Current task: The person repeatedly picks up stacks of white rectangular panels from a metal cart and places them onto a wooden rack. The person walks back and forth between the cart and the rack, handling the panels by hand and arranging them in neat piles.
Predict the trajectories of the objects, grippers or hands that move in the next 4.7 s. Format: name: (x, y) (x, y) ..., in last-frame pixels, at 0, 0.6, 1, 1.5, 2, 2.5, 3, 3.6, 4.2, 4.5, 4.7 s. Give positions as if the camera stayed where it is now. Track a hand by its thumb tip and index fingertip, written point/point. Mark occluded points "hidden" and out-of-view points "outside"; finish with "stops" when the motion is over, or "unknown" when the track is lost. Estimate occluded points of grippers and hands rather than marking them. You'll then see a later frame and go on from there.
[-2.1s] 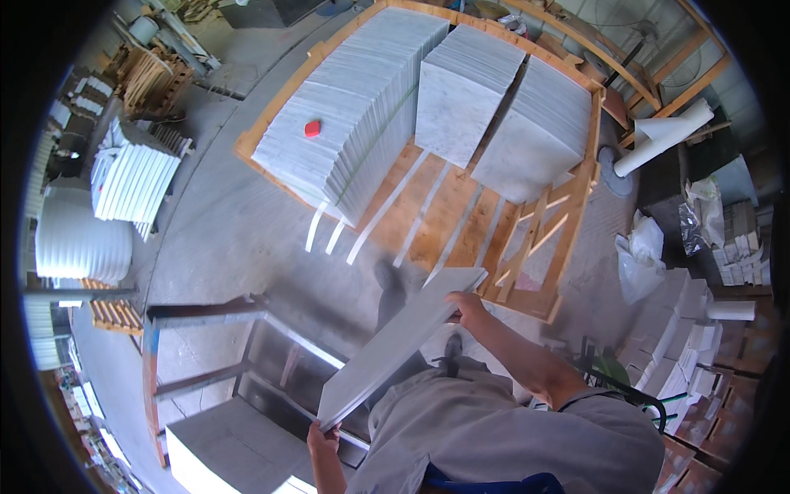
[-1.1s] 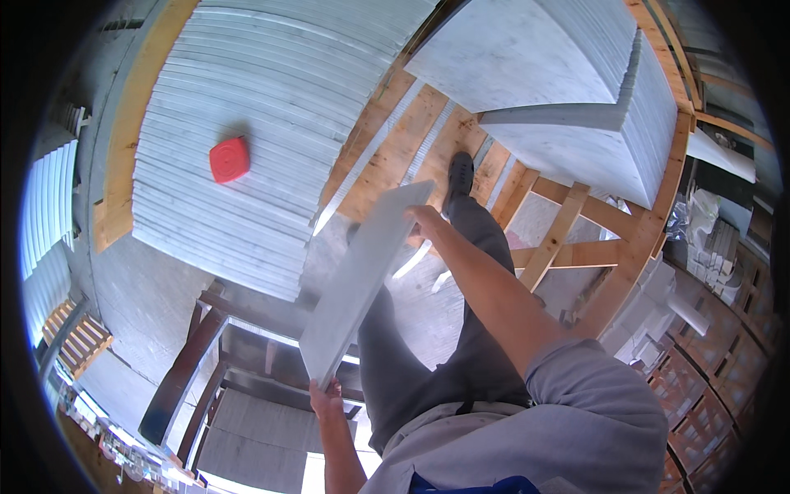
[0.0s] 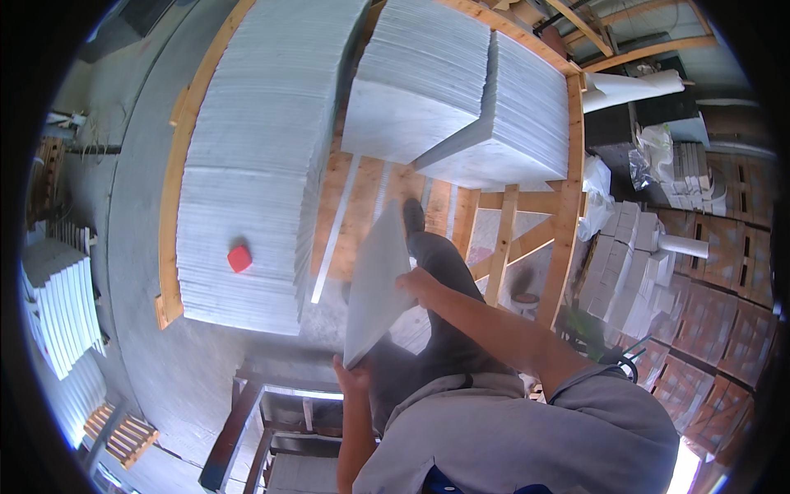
stack of white marble panels: (377, 284) (409, 240) (417, 192) (400, 159) (400, 156) (400, 154) (400, 152) (413, 126) (411, 120) stops
left hand: (334, 357)/(352, 349) (353, 310)/(361, 306) (335, 223)/(337, 224) (305, 166)/(302, 163) (315, 160)/(312, 155) (321, 148)/(318, 148) (319, 147)/(315, 148) (366, 118)/(351, 107) (343, 183)/(344, 186) (361, 214)/(357, 215) (365, 215)/(361, 214)
right hand: (394, 287)/(395, 288) (439, 239)/(435, 244) (460, 209)/(453, 213) (445, 170)/(439, 173) (440, 166)/(435, 169) (431, 167)/(431, 166) (426, 171)/(435, 160) (469, 156)/(444, 150) (446, 184)/(437, 189) (462, 179)/(457, 184) (460, 168)/(455, 173)

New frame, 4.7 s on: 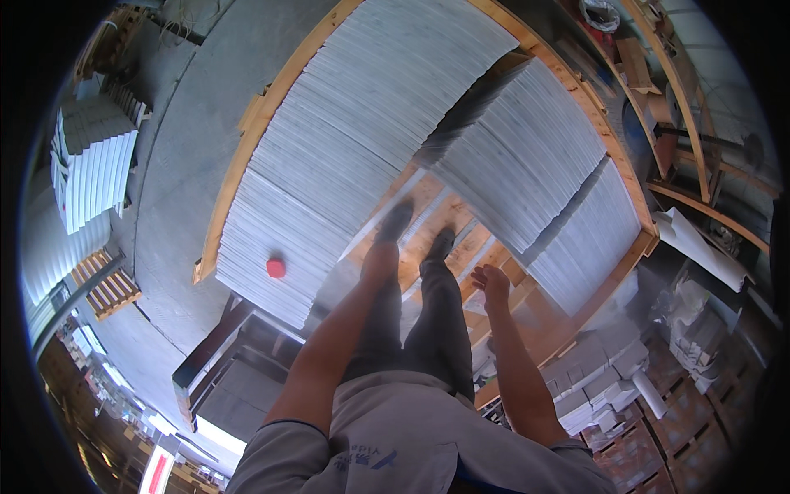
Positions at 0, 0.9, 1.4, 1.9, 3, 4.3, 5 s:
stack of white marble panels: (472, 210) (467, 229) (466, 233) (464, 244) (440, 204) (461, 165) (461, 165)
left hand: (394, 257)/(392, 254) (420, 172)/(412, 163) (418, 164)/(413, 158) (416, 159)/(413, 156) (429, 170)/(426, 171) (319, 389)/(314, 387) (353, 399)/(355, 397)
right hand: (489, 269)/(484, 267) (485, 235)/(489, 231) (486, 235)/(489, 233) (484, 238)/(485, 236) (503, 320)/(504, 314) (497, 377)/(501, 377) (503, 358)/(510, 356)

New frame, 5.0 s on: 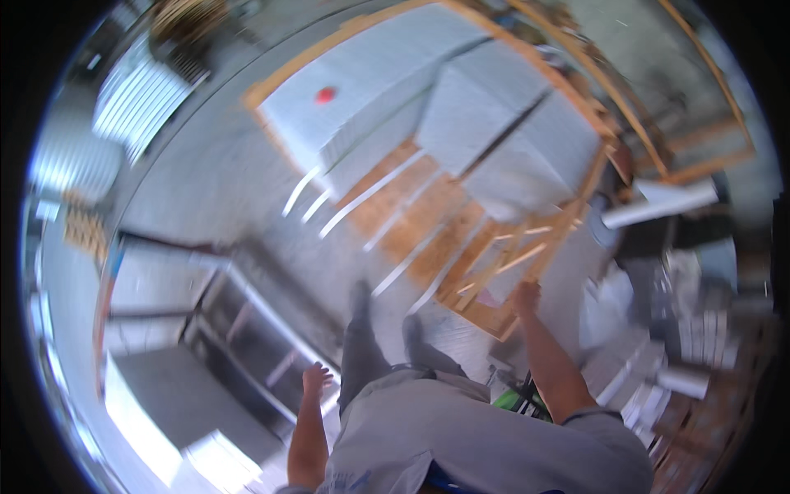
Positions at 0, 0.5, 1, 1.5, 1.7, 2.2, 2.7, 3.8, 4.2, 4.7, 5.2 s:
left hand: (323, 362)/(327, 363) (367, 432)/(371, 431) (373, 476)/(379, 473) outside outside outside outside (190, 490)/(195, 484) (166, 474)/(170, 470) stops
right hand: (522, 284)/(529, 286) (525, 261)/(528, 265) (437, 345)/(440, 353) (338, 413)/(344, 413) (313, 415)/(321, 413) (266, 433)/(272, 431) (294, 463)/(299, 460) (182, 442)/(189, 433) (185, 444)/(192, 436) (185, 450)/(193, 441) (183, 443)/(195, 438)

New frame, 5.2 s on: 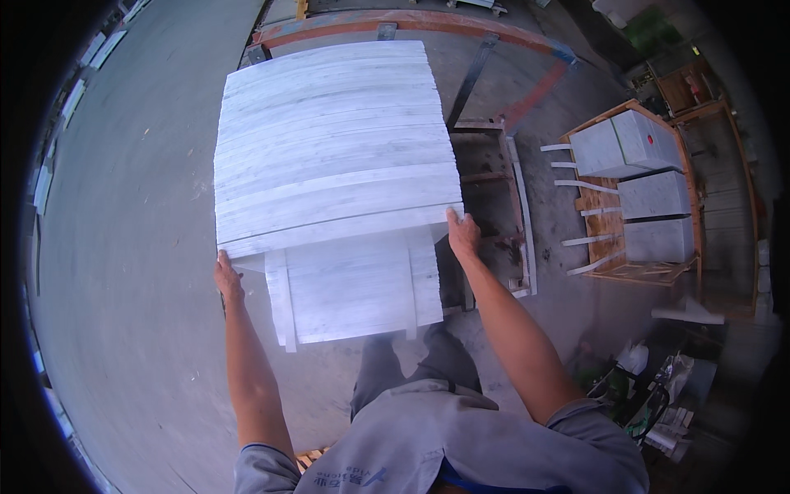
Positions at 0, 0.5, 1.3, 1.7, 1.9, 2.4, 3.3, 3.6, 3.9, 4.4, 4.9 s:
stack of white marble panels: (342, 235) (341, 239) (344, 266) (347, 275) (349, 285) (345, 291) (440, 376) (478, 377) (500, 363) (539, 337) (556, 299)
left hand: (221, 252)/(227, 254) (222, 254)/(228, 256) (221, 268)/(229, 279) (241, 285)/(242, 292) (245, 289)/(246, 300) (247, 300)/(247, 308) (376, 354)/(374, 350) (429, 333)/(426, 330) (448, 305)/(448, 305) (514, 277)/(508, 277) (562, 250)/(550, 250)
right hand: (451, 210)/(463, 219) (451, 213)/(463, 221) (451, 237)/(448, 240) (442, 254)/(440, 257) (440, 263)/(440, 259) (433, 270)/(437, 272) (518, 405)/(515, 410) (544, 415)/(537, 422) (568, 406)/(564, 406) (603, 372)/(596, 380) (621, 319)/(615, 326)

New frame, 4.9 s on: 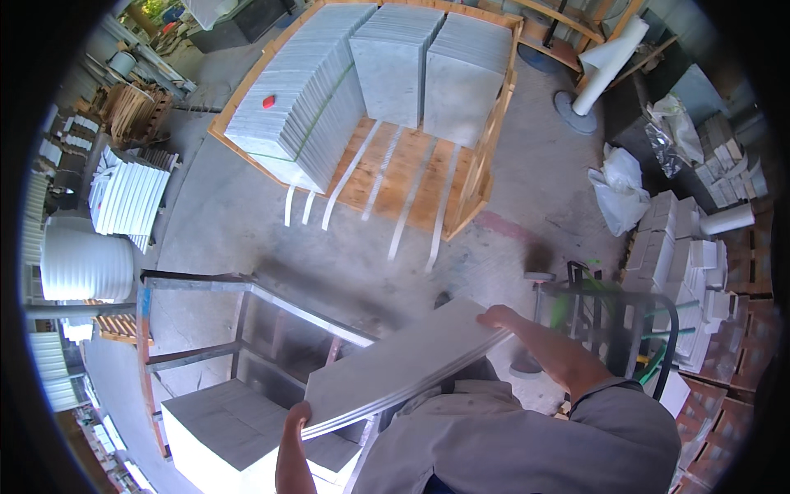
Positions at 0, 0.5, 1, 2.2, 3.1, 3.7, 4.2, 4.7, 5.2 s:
stack of white marble panels: (401, 367) (353, 295) (352, 236) (367, 191) (397, 149) (421, 120) (420, 114) (428, 117) (454, 103)
left hand: (306, 405)/(306, 409) (263, 344)/(263, 349) (283, 305)/(283, 315) (327, 264)/(331, 274) (351, 204)/(356, 216) (383, 162)/(387, 171) (381, 156)/(387, 163) (380, 128)/(376, 142) (410, 102)/(407, 112)
right hand: (477, 318)/(487, 319) (425, 249)/(436, 253) (409, 180)/(419, 185) (355, 196)/(375, 201) (409, 126)/(411, 131) (435, 103)/(435, 117) (425, 108)/(436, 117) (452, 110)/(448, 118) (475, 105)/(472, 111)

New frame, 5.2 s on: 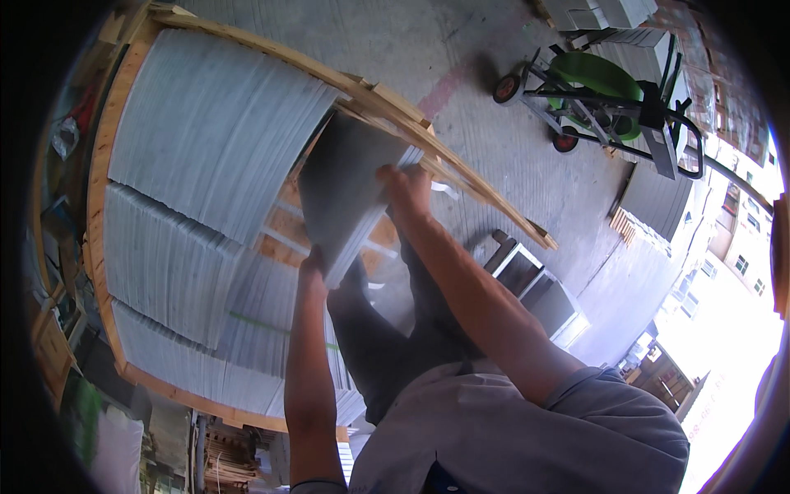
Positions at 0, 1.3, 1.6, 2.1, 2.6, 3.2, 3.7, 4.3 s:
stack of white marble panels: (349, 191) (299, 180) (304, 176) (304, 176) (306, 179) stops
left hand: (314, 244)/(331, 249) (311, 301)/(326, 302) (298, 332)/(307, 327) (252, 374)/(251, 370) (287, 242)/(303, 231) (273, 228)/(259, 233) (276, 219)/(264, 228) (266, 226)/(257, 230)
right hand: (385, 172)/(387, 175) (334, 128)/(329, 127) (344, 174)/(344, 171) (285, 205)/(280, 189) (262, 174)/(246, 148) (262, 180)/(238, 154) stops

